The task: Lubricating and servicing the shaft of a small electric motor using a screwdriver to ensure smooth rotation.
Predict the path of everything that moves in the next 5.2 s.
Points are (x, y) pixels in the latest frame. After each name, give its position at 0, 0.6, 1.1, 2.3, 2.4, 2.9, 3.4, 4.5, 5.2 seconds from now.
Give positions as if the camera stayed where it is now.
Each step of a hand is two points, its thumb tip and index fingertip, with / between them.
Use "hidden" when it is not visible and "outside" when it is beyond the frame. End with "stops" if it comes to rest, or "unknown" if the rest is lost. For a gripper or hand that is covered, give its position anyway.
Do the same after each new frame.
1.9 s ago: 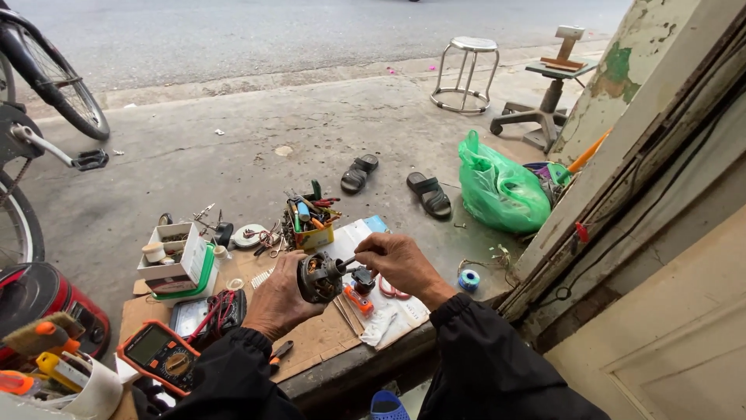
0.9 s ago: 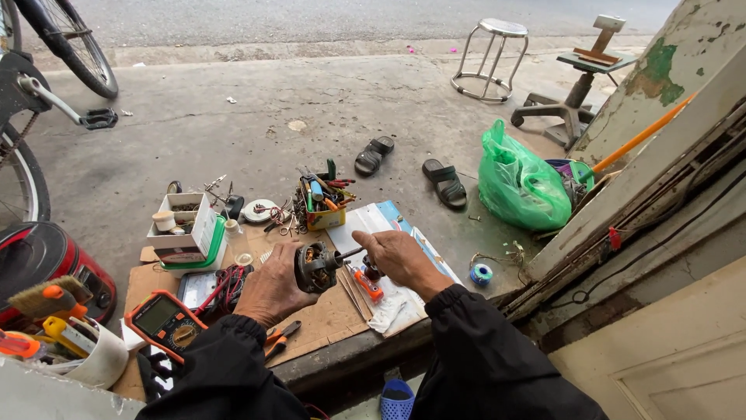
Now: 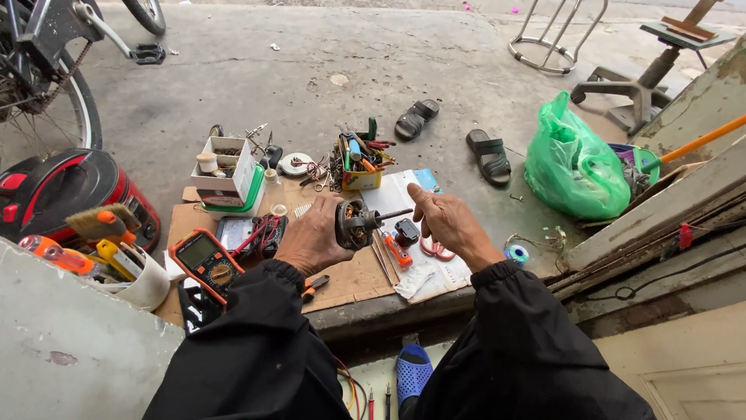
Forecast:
grey electric motor with copper windings: (356, 224) (354, 224) (354, 225) (357, 224) (354, 223) (334, 228) (292, 229) (168, 393) outside
left hand: (349, 251)/(342, 205) (348, 250)/(340, 206) (346, 252)/(339, 208) (345, 253)/(343, 207) (343, 250)/(343, 206) (324, 256)/(313, 214) (299, 225)/(287, 230) (179, 398)/(153, 393) outside
right hand: (413, 185)/(416, 225) (394, 210)/(399, 224) (404, 192)/(412, 234) (396, 215)/(404, 227) (399, 215)/(409, 232) (397, 181)/(410, 231) (387, 187)/(389, 209) (375, 208)/(386, 215) (347, 237)/(362, 238)

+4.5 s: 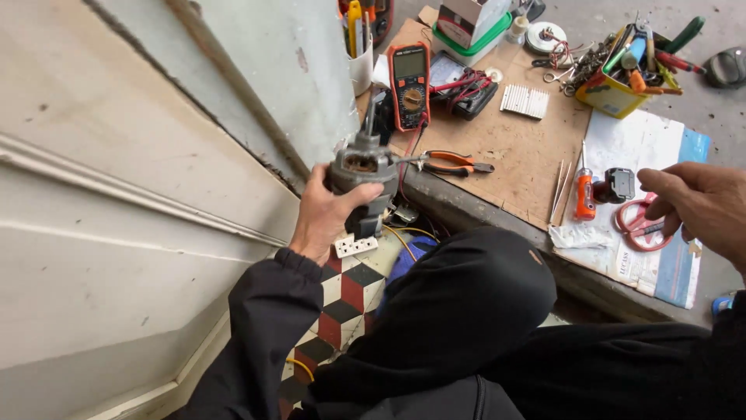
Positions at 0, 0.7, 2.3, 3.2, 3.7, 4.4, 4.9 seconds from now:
grey electric motor with copper windings: (364, 181) (336, 246) (273, 346) (277, 330) outside outside outside
left hand: (373, 191)/(351, 172) (334, 250)/(323, 244) (276, 381)/(245, 360) (284, 375)/(246, 358) outside outside (246, 356)/(237, 338)
right hand: (652, 174)/(651, 192) (588, 180)/(596, 194) (490, 173)/(467, 178) (472, 193)/(487, 176) unknown

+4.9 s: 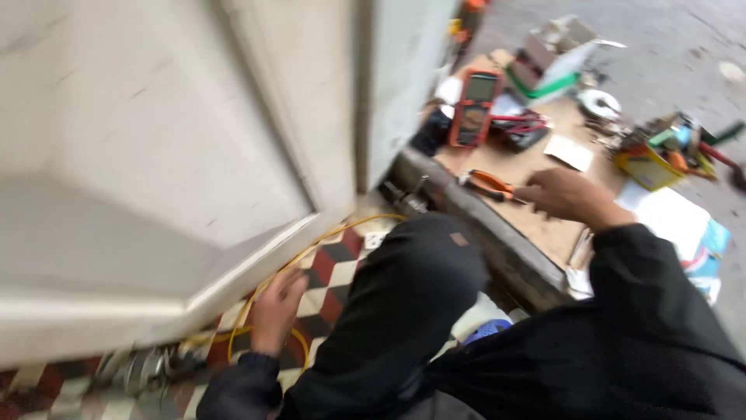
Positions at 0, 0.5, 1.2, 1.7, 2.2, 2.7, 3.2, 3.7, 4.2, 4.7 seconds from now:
grey electric motor with cream gearbox: (409, 203) (409, 203) (431, 217) (523, 205) (501, 179) (625, 205) (618, 215) (608, 210) stops
left hand: (305, 284)/(297, 269) (406, 227)/(393, 201) (430, 201)/(423, 198) (521, 192)/(512, 187) (496, 154)/(471, 157) (612, 183)/(594, 183) (607, 190)/(596, 198) (570, 182)/(559, 177) (647, 170)/(620, 198) (644, 157)/(626, 174)
right hand: (523, 199)/(521, 196) (504, 212)/(514, 219) (625, 256)/(625, 254) (665, 269)/(655, 278) (661, 278)/(657, 288) (666, 280)/(653, 288) (662, 273)/(648, 282) (591, 272)/(588, 278) (410, 333)/(410, 338) unknown

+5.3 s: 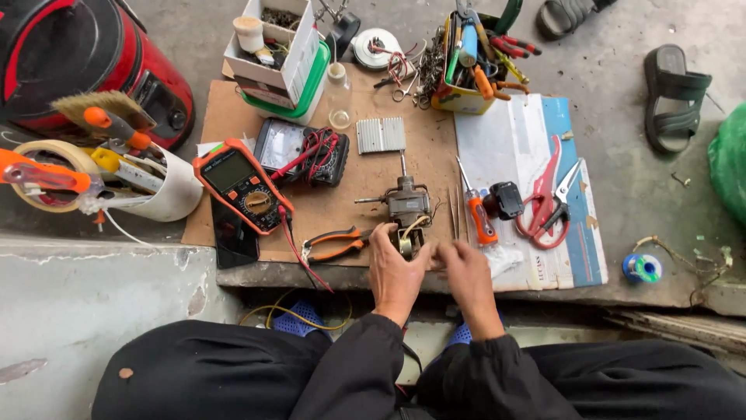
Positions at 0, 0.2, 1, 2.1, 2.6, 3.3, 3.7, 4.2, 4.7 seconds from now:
grey electric motor with cream gearbox: (408, 210) (404, 201) (406, 234) (416, 225) (410, 224) (402, 224) (405, 227) (413, 229) (410, 231)
left hand: (429, 248)/(393, 226) (426, 242)/(394, 220) (423, 269)/(395, 249) (407, 234)/(405, 229) (399, 233)/(396, 232) (364, 238)/(367, 211) (362, 232)/(359, 227) (398, 274)/(389, 272) (400, 275)/(393, 274)
right hand: (436, 247)/(434, 250) (433, 218)/(435, 210) (436, 267)/(440, 246) (428, 266)/(423, 260) (437, 262)/(422, 263) (445, 259)/(423, 259) (457, 255)/(439, 253) (463, 239)/(467, 230) (460, 235)/(463, 227)

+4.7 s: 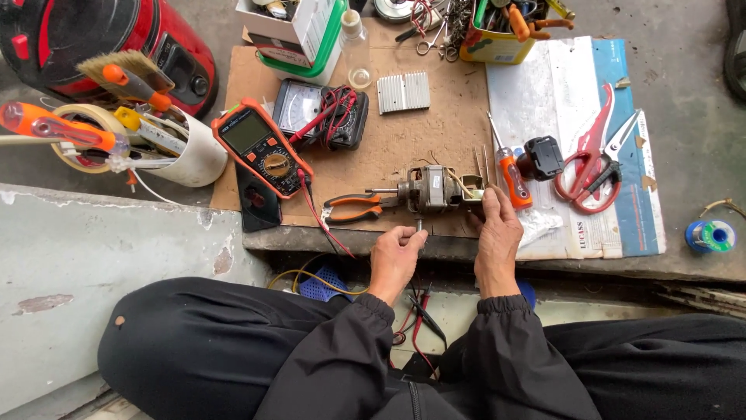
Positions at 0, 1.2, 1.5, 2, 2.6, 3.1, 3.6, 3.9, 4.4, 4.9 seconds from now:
grey electric motor with cream gearbox: (435, 189) (430, 195) (445, 195) (439, 183) (445, 187) (455, 195) (448, 184) (441, 180) (435, 173) (432, 175)
helping-hands magnifier stand: outside outside outside outside outside outside outside outside (503, 230) (465, 241)
left hand: (423, 235)/(417, 235) (407, 222)/(373, 174) (437, 230)/(419, 164) (428, 215)/(421, 163) (433, 210)/(421, 165) (433, 198)/(431, 194) (430, 189)/(421, 178) (434, 211)/(416, 158) (438, 198)/(414, 152) (435, 200)/(414, 156)
right hand: (487, 191)/(492, 183) outside outside (730, 158)/(721, 149) outside outside outside outside (504, 250)/(492, 245) (459, 254)/(462, 243)

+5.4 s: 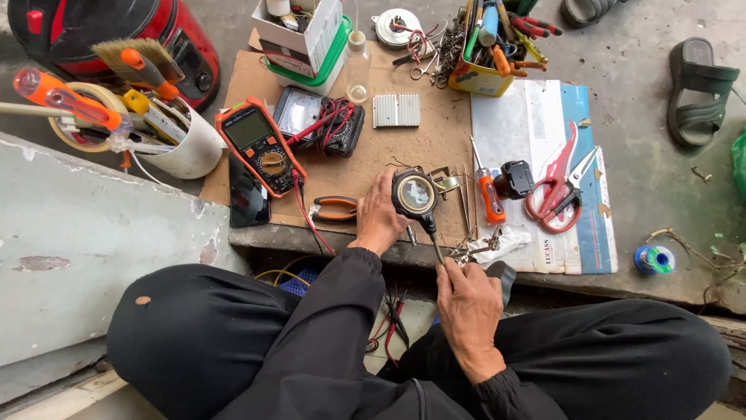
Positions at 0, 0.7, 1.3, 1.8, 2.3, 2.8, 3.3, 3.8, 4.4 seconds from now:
left hand: (417, 218)/(398, 169) (416, 216)/(399, 172) (418, 218)/(398, 173) (422, 217)/(401, 171) (420, 216)/(401, 171) (420, 216)/(400, 171) (418, 217)/(400, 170) (400, 166)/(414, 160) (419, 165)/(431, 156)
right hand: (443, 266)/(447, 262) (453, 254)/(457, 242) (452, 253)/(457, 242) (451, 254)/(454, 243) (450, 253)/(454, 243) (449, 254)/(454, 243) (450, 253)/(455, 242) (448, 252)/(452, 241) (442, 264)/(439, 271)

